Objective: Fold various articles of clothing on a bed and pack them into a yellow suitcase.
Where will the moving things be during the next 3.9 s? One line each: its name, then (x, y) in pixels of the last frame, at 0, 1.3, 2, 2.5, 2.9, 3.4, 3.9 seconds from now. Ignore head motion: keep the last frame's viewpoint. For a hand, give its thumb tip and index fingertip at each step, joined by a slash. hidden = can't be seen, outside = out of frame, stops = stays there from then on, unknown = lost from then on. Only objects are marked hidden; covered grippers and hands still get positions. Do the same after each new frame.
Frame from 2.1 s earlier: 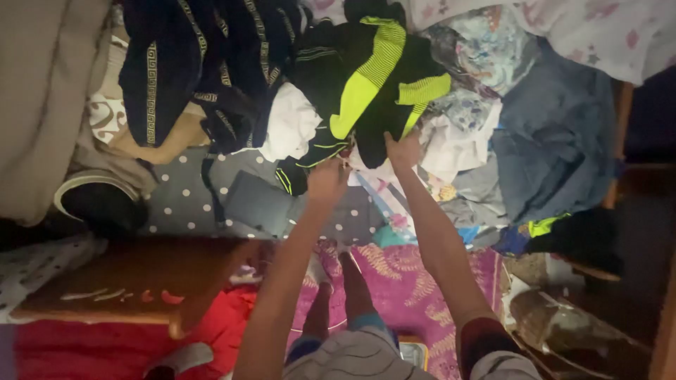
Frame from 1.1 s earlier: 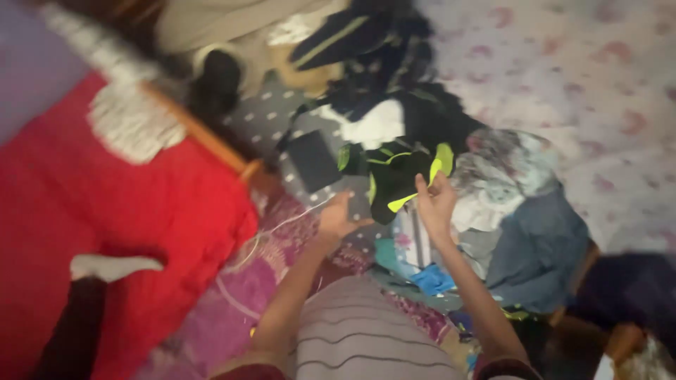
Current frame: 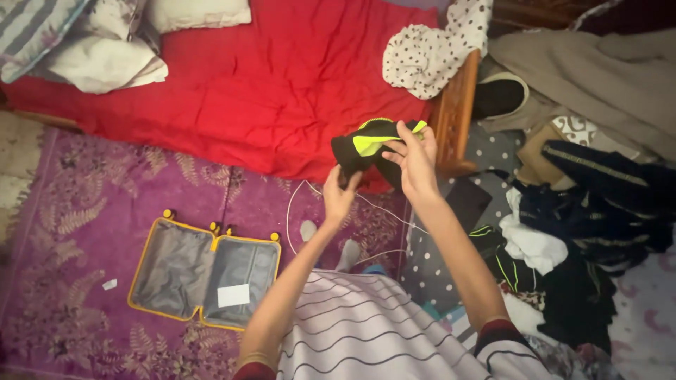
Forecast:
black shorts with neon yellow side panels: (376, 148) (263, 137) (289, 89) outside outside (297, 65) (299, 74)
left hand: (360, 174)/(349, 164) (262, 151)/(253, 144) (259, 88)/(259, 75) outside (245, 14)/outside (259, 119)/(265, 104) (272, 126)/(265, 111)
right hand: (403, 123)/(407, 123) (287, 132)/(288, 119) (323, 50)/(316, 37) outside outside (329, 113)/(327, 101) (316, 128)/(329, 122)

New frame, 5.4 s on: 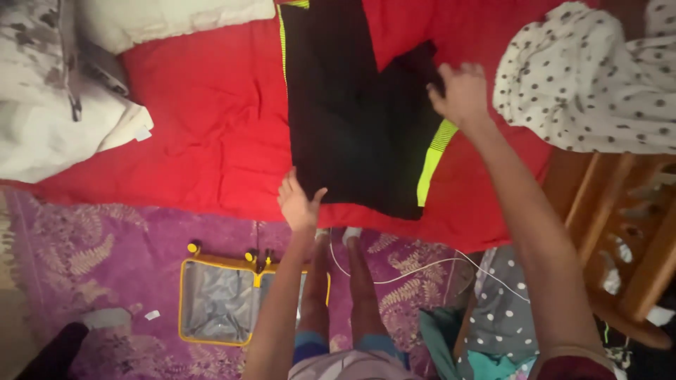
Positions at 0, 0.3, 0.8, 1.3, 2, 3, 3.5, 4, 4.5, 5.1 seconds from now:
black shorts with neon yellow side panels: (359, 121) (345, 136) (337, 140) (331, 131) (339, 148) (353, 179) (356, 178) (326, 175) (317, 174) (323, 186)
left hand: (327, 189)/(292, 167) (342, 206)/(314, 176) (329, 237)/(310, 210) (319, 217)/(302, 200) (316, 210)/(295, 196) (290, 203)/(283, 199) (308, 206)/(291, 209) (302, 213)/(292, 215) (286, 199)/(267, 194) (306, 199)/(291, 195)
right hand: (431, 87)/(445, 76) (409, 169)/(415, 157) (359, 222)/(362, 202) (324, 61)/(356, 33) (362, 104)/(360, 94) (373, 210)/(375, 196) (411, 193)/(415, 192) (326, 189)/(343, 174) (344, 169)/(379, 157) (339, 192)/(351, 177)

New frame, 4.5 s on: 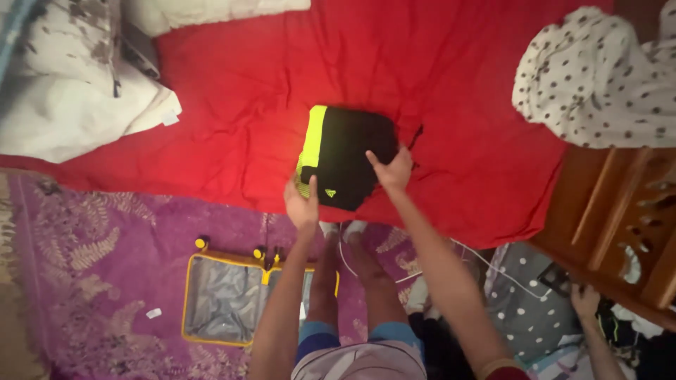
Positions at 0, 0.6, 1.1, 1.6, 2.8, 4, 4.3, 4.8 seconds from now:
black shorts with neon yellow side panels: (344, 155) (351, 169) (404, 244) (368, 379) (298, 356) (303, 292) (306, 305) (304, 321)
left hand: (314, 177)/(294, 173) (331, 180)/(315, 176) (385, 223)/(377, 212) (380, 350)/(385, 333) (313, 340)/(321, 332) (304, 260)/(309, 278) (308, 283)/(312, 291) (365, 293)/(380, 294)
right hand: (370, 151)/(406, 141) (364, 175)/(375, 161) (409, 247)/(427, 239) (348, 363)/(341, 366) (285, 334)/(270, 338) (291, 277)/(292, 294) (289, 279)/(289, 298) (305, 308)/(310, 330)

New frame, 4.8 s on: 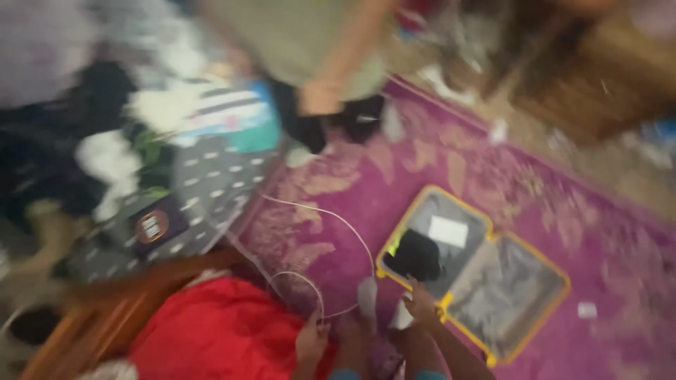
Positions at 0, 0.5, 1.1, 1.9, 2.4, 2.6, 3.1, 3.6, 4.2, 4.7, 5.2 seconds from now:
black T-shirt with thin neon trim: (153, 156) (153, 156) (153, 156) (153, 156) (153, 156) (153, 156) (153, 156) (160, 139) (176, 147) (121, 111) (68, 87)
left hand: (329, 318)/(319, 299) (261, 272)/(243, 261) (133, 220)/(120, 224) (55, 124)/(50, 132) (47, 96)/(42, 102) (56, 98)/(52, 104) (73, 106)/(69, 111) (153, 135)/(146, 135) (187, 158)/(182, 154) (137, 154)/(125, 151) (78, 142)/(61, 142)
right hand: (402, 292)/(410, 267) (291, 251)/(275, 228) (187, 179)/(174, 155) (115, 78)/(111, 64) (98, 65)/(94, 53) (87, 65)/(83, 55) (89, 79)/(83, 69) (138, 117)/(128, 111) (142, 116)/(139, 112) (59, 59)/(59, 56) outside

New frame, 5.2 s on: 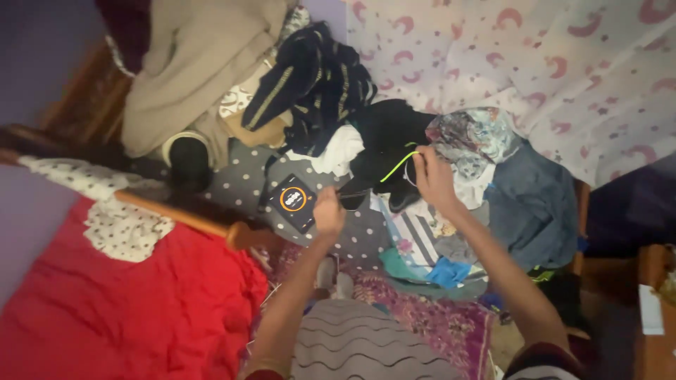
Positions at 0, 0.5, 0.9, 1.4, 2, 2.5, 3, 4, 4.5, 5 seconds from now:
black T-shirt with thin neon trim: (382, 177) (387, 224) (360, 232) (284, 274) (150, 372) outside outside (143, 369) hidden hidden
left hand: (341, 198)/(337, 188) (379, 194)/(370, 174) (358, 187)/(356, 178) (254, 258)/(243, 260) (110, 377)/outside outside outside outside unknown
right hand: (418, 155)/(419, 150) (411, 176)/(412, 169) (416, 214)/(424, 198) (309, 259)/(305, 233) (126, 333)/(106, 322) unknown

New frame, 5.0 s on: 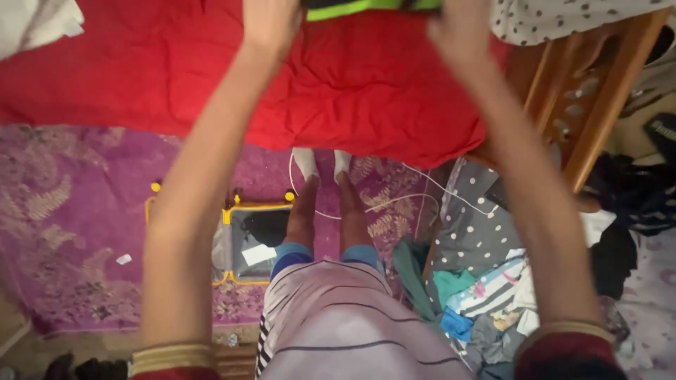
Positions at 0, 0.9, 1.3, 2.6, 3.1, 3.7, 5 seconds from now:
black T-shirt with thin neon trim: hidden (333, 74) (330, 57) hidden (332, 20) outside (346, 8)

